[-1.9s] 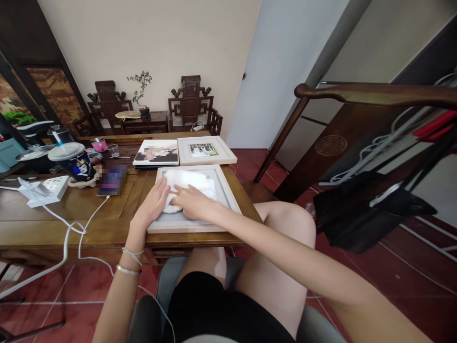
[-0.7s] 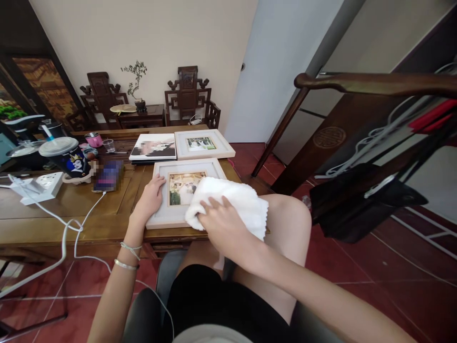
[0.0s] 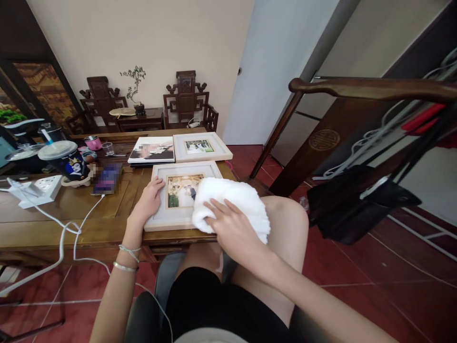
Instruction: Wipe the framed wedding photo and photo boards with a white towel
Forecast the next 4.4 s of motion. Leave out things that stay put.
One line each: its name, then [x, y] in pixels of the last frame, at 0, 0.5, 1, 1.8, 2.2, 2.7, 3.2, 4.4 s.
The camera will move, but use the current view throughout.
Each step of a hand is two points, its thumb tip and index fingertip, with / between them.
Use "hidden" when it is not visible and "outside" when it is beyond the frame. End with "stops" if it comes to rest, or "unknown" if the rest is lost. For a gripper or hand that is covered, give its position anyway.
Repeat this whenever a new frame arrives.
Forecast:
white towel: [231, 207] [230, 180] [172, 167] [225, 170] [212, 165] [227, 191] [215, 165] [223, 179]
right hand: [217, 224]/[204, 222] [242, 194]/[222, 193] [168, 175]/[161, 176] [226, 173]/[217, 177] [217, 171]/[206, 170] [229, 200]/[214, 201] [218, 178]/[205, 177] [228, 192]/[213, 193]

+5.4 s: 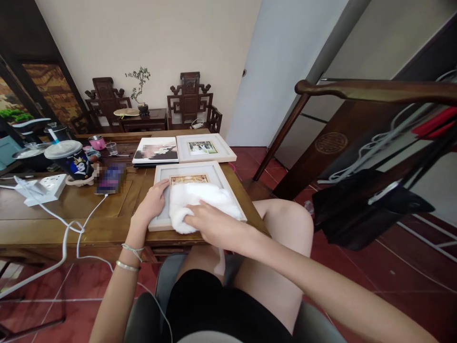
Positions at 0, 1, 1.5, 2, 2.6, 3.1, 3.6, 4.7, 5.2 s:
white towel: [203, 205] [242, 201] [215, 166] [234, 208] [211, 165] [227, 206] [210, 167] [207, 167] [214, 200]
right hand: [203, 222]/[189, 226] [236, 212]/[224, 216] [210, 179]/[203, 178] [232, 220]/[219, 225] [206, 180]/[199, 177] [230, 219]/[219, 229] [205, 181]/[196, 177] [206, 179]/[195, 180] [210, 213]/[200, 221]

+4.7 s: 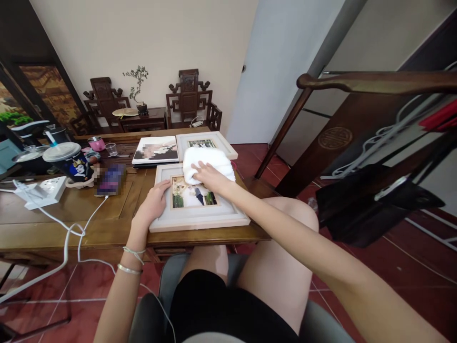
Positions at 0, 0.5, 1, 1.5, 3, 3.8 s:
white towel: [208, 166] [216, 199] [202, 169] [207, 204] [195, 166] [191, 170]
left hand: [162, 193]/[173, 183] [161, 194]/[172, 184] [161, 194]/[173, 184] [161, 196]/[173, 184] [161, 195]/[174, 183] [167, 185]/[168, 175]
right hand: [207, 178]/[196, 180] [212, 214]/[202, 222] [200, 183]/[188, 184] [212, 218]/[197, 226] [193, 182]/[181, 181] [186, 187]/[175, 185]

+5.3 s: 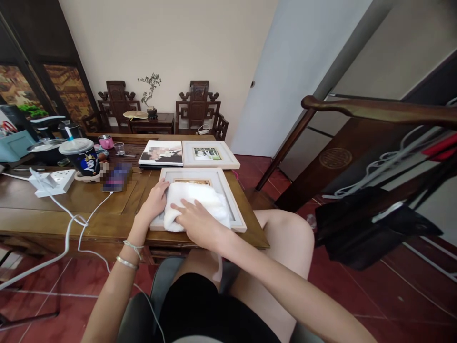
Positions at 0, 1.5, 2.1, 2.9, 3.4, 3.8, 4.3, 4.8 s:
white towel: [196, 207] [261, 220] [189, 168] [247, 223] [221, 170] [233, 203] [216, 174] [221, 207]
right hand: [191, 224]/[180, 225] [261, 212]/[245, 218] [185, 180]/[176, 180] [257, 234]/[244, 246] [215, 183]/[208, 179] [228, 216]/[221, 222] [211, 190]/[200, 183] [221, 218]/[211, 227]

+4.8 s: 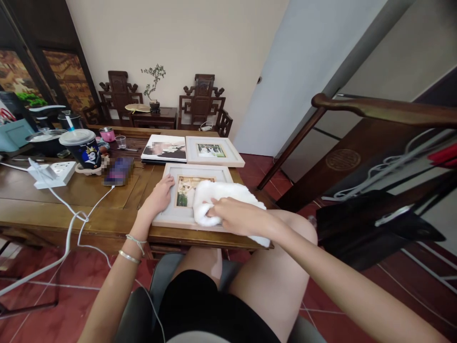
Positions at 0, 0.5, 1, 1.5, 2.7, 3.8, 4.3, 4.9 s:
white towel: [227, 205] [200, 169] [198, 202] [198, 205] [211, 200] [253, 200] [238, 213] [238, 213]
white-framed wedding photo with golden background: [198, 193] [198, 193] [198, 193] [198, 193] [198, 193] [211, 146] [216, 125] [214, 144]
left hand: [167, 190]/[177, 183] [174, 182]/[177, 174] [173, 179]/[175, 171] [166, 190]/[178, 179] [166, 190]/[172, 172] unknown
right hand: [226, 216]/[216, 225] [193, 185]/[181, 179] [190, 216]/[182, 220] [190, 224]/[179, 226] [216, 216]/[199, 223] [261, 216]/[249, 224] [254, 123]/[253, 132] [240, 151]/[242, 155]

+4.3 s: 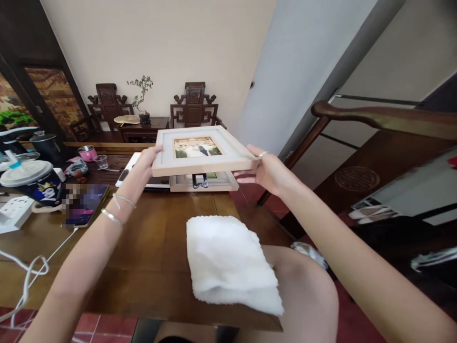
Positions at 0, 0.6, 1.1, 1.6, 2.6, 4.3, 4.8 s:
white towel: [230, 262] [230, 262] [230, 262] [227, 257] [213, 248] [248, 232] [281, 242]
white-framed wedding photo with golden background: [199, 149] [202, 166] stops
close-up couple photo board: [136, 170] [136, 170] [136, 170] [136, 170] [136, 170] [123, 169] [121, 231]
left hand: [166, 146]/[164, 148] [178, 166]/[175, 167] [179, 167]/[175, 163] [231, 294]/[229, 251] [186, 281]/[215, 252] [105, 173]/[100, 172] [80, 212]/[82, 212]
right hand: [243, 148]/[242, 157] [232, 172]/[234, 176] [235, 179]/[236, 178] [237, 229]/[238, 217] [223, 218]/[230, 196] [263, 217]/[259, 206] [278, 210]/[278, 202]

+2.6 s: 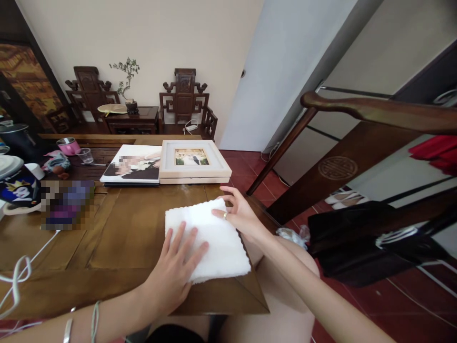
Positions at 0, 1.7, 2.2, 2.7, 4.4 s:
white towel: [206, 240] [239, 224] [270, 232] [237, 209] [206, 223]
close-up couple photo board: [133, 163] [109, 163] [110, 230] [170, 258] [174, 222]
left hand: [179, 275]/[207, 245] [88, 168]/[82, 168] [58, 214]/[62, 213] [138, 219]/[133, 217] [140, 209]/[130, 202]
right hand: [215, 212]/[222, 189] [254, 209]/[251, 198] [270, 201]/[268, 193] [245, 233]/[246, 239] [224, 246]/[196, 232]

